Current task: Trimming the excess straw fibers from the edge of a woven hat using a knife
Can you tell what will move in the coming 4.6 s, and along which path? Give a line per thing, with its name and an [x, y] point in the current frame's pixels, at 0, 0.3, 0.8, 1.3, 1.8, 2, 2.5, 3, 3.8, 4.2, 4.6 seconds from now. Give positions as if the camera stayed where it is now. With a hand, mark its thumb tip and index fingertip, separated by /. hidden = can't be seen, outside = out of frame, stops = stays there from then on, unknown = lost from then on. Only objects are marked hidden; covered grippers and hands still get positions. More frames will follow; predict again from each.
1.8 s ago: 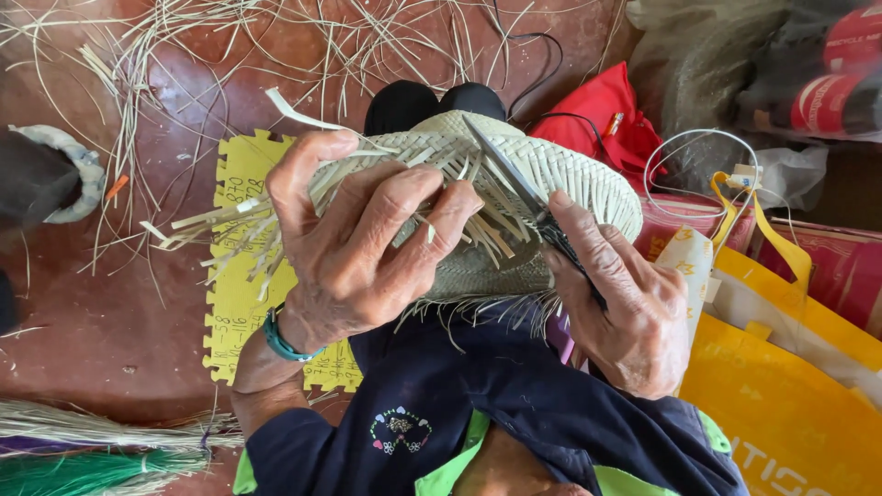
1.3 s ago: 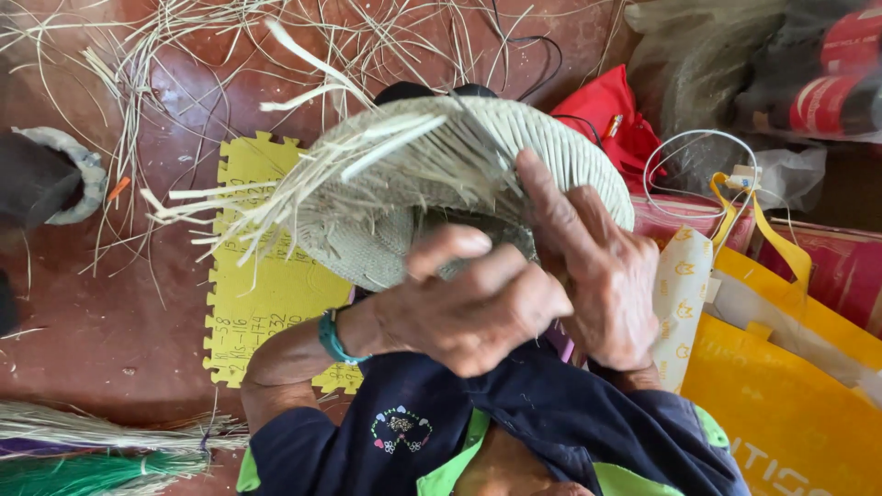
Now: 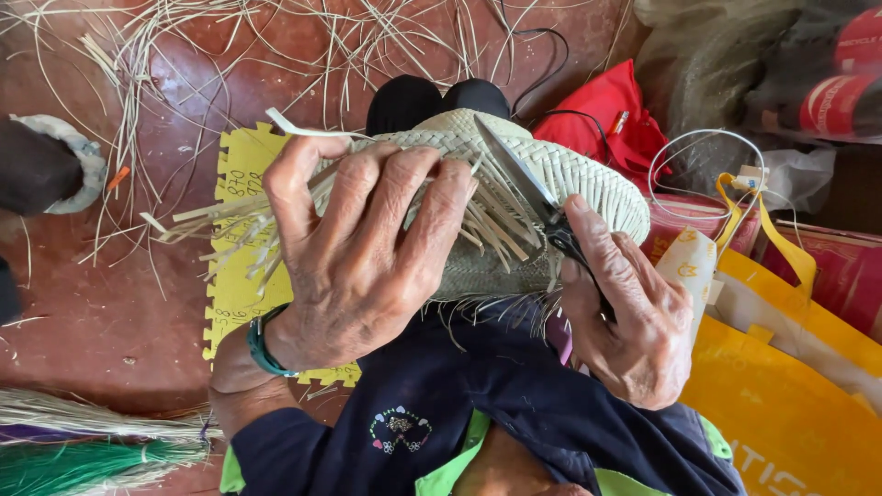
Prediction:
woven straw hat: [475, 204] [473, 204] [475, 197] [471, 196] [474, 200] [470, 201] [468, 203] [467, 204] [467, 204] [455, 198] [461, 205]
black-handled folding knife: [549, 216] [541, 216] [521, 191] [543, 187] [537, 206] [540, 207] [538, 211] [526, 214] [523, 213] [500, 177] [528, 199]
left hand: [437, 157]/[453, 158] [437, 167]/[456, 165] [521, 211]/[526, 224] [479, 266]/[488, 255] [440, 160]/[439, 129] [432, 144]/[426, 109] [420, 161]/[435, 138] [409, 175]/[435, 154] [445, 136]/[450, 129] [530, 307]/[540, 293] [482, 287]/[486, 276]
right hand: [576, 271]/[573, 208] [567, 272]/[565, 207] [546, 259]/[542, 194] [561, 247]/[569, 182] [555, 261]/[560, 199] [558, 261]/[564, 198] [563, 264]/[564, 203] [551, 266]/[550, 205] [554, 255]/[540, 200] [527, 232]/[518, 167] [550, 251]/[549, 190]

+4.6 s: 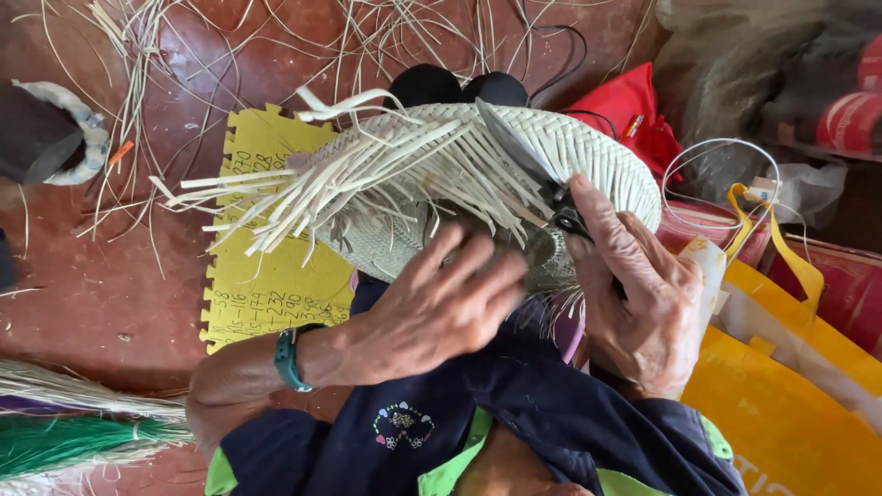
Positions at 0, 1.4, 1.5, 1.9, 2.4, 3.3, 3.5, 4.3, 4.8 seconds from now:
woven straw hat: [482, 196] [481, 189] [479, 193] [494, 193] [498, 195] [489, 200] [491, 200] [496, 183] [500, 186]
black-handled folding knife: [554, 193] [727, 173] [685, 173] [580, 189] [569, 184] [513, 165] [525, 188] [569, 139] [562, 158]
left hand: [498, 281]/[503, 270] [439, 129]/[419, 62] [440, 129]/[437, 75] [453, 162]/[468, 119] [463, 153]/[478, 132] [461, 149]/[482, 136] [457, 143]/[457, 134] [491, 270]/[501, 254] [454, 85]/[470, 63]
right hand: [573, 247]/[579, 184] [719, 250]/[782, 174] [692, 243]/[739, 173] [589, 246]/[614, 185] [589, 241]/[595, 177] [550, 227]/[538, 163] [556, 241]/[547, 181] [581, 209]/[588, 133] [580, 229]/[586, 157]

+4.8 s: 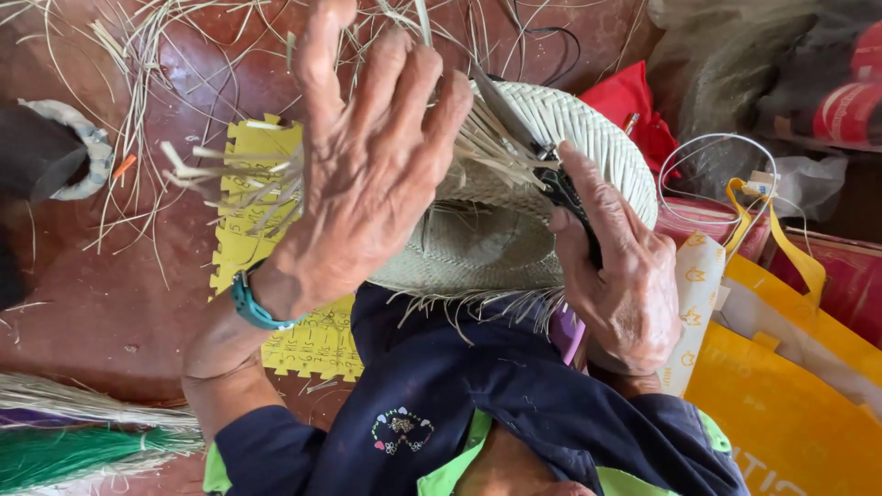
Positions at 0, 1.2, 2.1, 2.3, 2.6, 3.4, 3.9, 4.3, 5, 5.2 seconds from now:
woven straw hat: [485, 189] [492, 202] [486, 181] [491, 186] [497, 193] [499, 199] [485, 187] [470, 199] [439, 205] [443, 199]
black-handled folding knife: [544, 160] [551, 202] [553, 143] [557, 155] [553, 176] [692, 175] [633, 122] [657, 145] [625, 167] [635, 165]
left hand: [438, 93]/[451, 71] [488, 166]/[481, 154] [531, 251]/[532, 255] [533, 274]/[533, 250] [513, 135]/[477, 120] [520, 184]/[525, 179] [521, 168]/[543, 157] [487, 235]/[494, 235] [496, 203]/[484, 192] [492, 188]/[494, 167]
right hand: [565, 229]/[567, 158] [585, 266]/[574, 207] [581, 218]/[571, 147] [576, 219]/[576, 156] [572, 238]/[568, 184] [677, 249]/[752, 178] [564, 179]/[649, 129] [583, 180]/[633, 171] [569, 200]/[598, 183] [574, 202]/[599, 184]

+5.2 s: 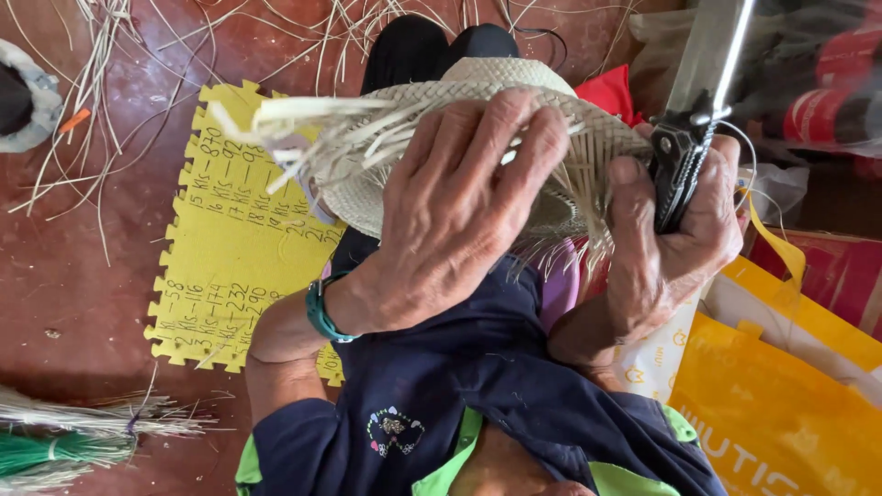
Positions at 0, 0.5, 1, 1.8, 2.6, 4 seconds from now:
woven straw hat: [485, 154] [481, 153] [485, 175] [485, 184] [479, 187] [487, 193]
black-handled folding knife: [686, 121] [678, 128] [674, 117] [672, 102] [663, 112] [587, 177]
left hand: [536, 145]/[555, 110] [518, 141]/[521, 113] [508, 150]/[480, 118] [503, 150]/[501, 138] [531, 176]/[509, 151] [524, 172]/[508, 156]
right hand: [620, 160]/[645, 143] [630, 179]/[644, 138] [626, 174]/[629, 132] [620, 184]/[629, 160] [613, 189]/[625, 159] [574, 240]/[589, 218]

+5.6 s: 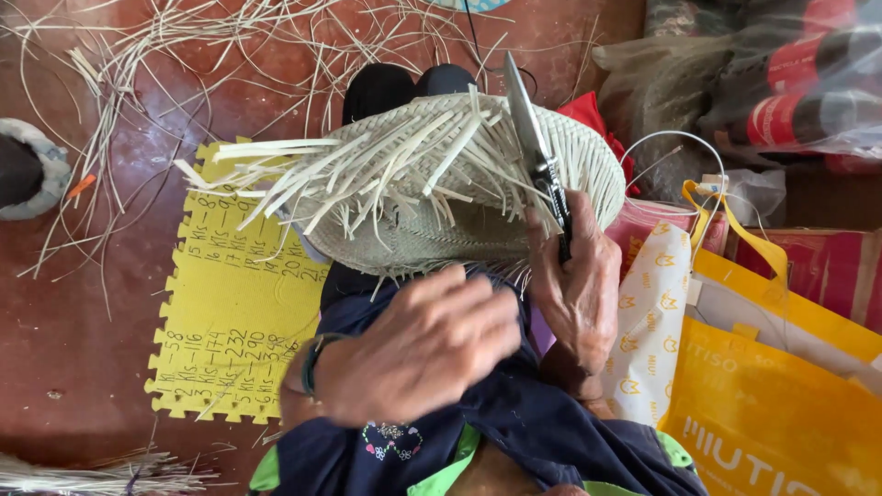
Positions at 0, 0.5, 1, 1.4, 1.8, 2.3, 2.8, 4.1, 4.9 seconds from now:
woven straw hat: [458, 186] [473, 187] [481, 182] [482, 186] [482, 186] [471, 193] [475, 190] [487, 186] [481, 191]
black-handled folding knife: [540, 163] [536, 177] [573, 222] [548, 208] [544, 207] [512, 169] [541, 185] [551, 202] [535, 164]
left hand: [492, 341]/[496, 335] [492, 185]/[519, 171] [472, 143]/[498, 129] [471, 136]/[489, 148] [477, 142]/[498, 151] [543, 308]/[565, 299] [456, 285]/[478, 270] [467, 166]/[500, 156] [528, 300]/[538, 297]
right hand: [537, 222]/[557, 197] [531, 235]/[544, 206] [568, 274]/[595, 235] [556, 267]/[573, 220] [556, 262]/[571, 216] [525, 232]/[537, 179] [551, 247]/[561, 199] [568, 263]/[575, 210] [548, 218]/[556, 167]

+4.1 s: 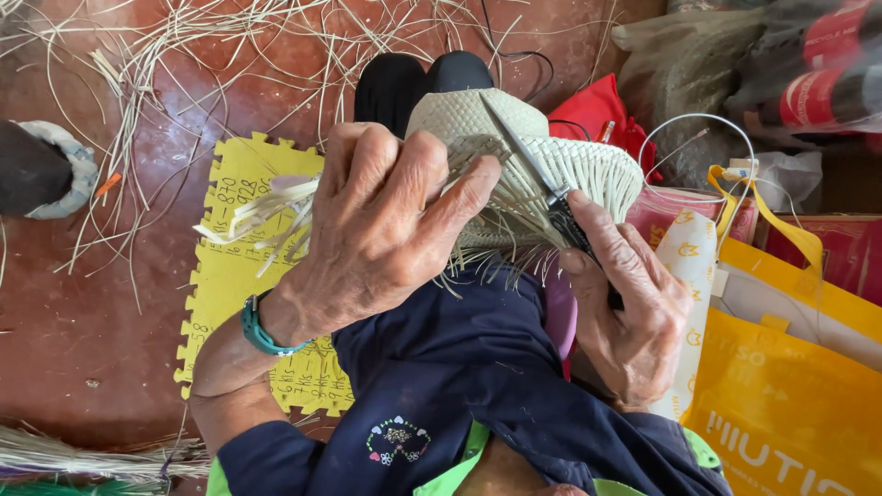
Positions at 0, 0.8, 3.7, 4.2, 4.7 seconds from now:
woven straw hat: [480, 182] [477, 186] [461, 211] [458, 213] [463, 205]
black-handled folding knife: [551, 196] [534, 155] hidden hidden hidden
left hand: [457, 162]/[489, 151] [528, 300]/[538, 298] unknown
right hand: [571, 261]/[576, 205] [550, 212]/[556, 158] [407, 254]/[413, 272] [424, 244]/[414, 258] [412, 266]/[411, 234]

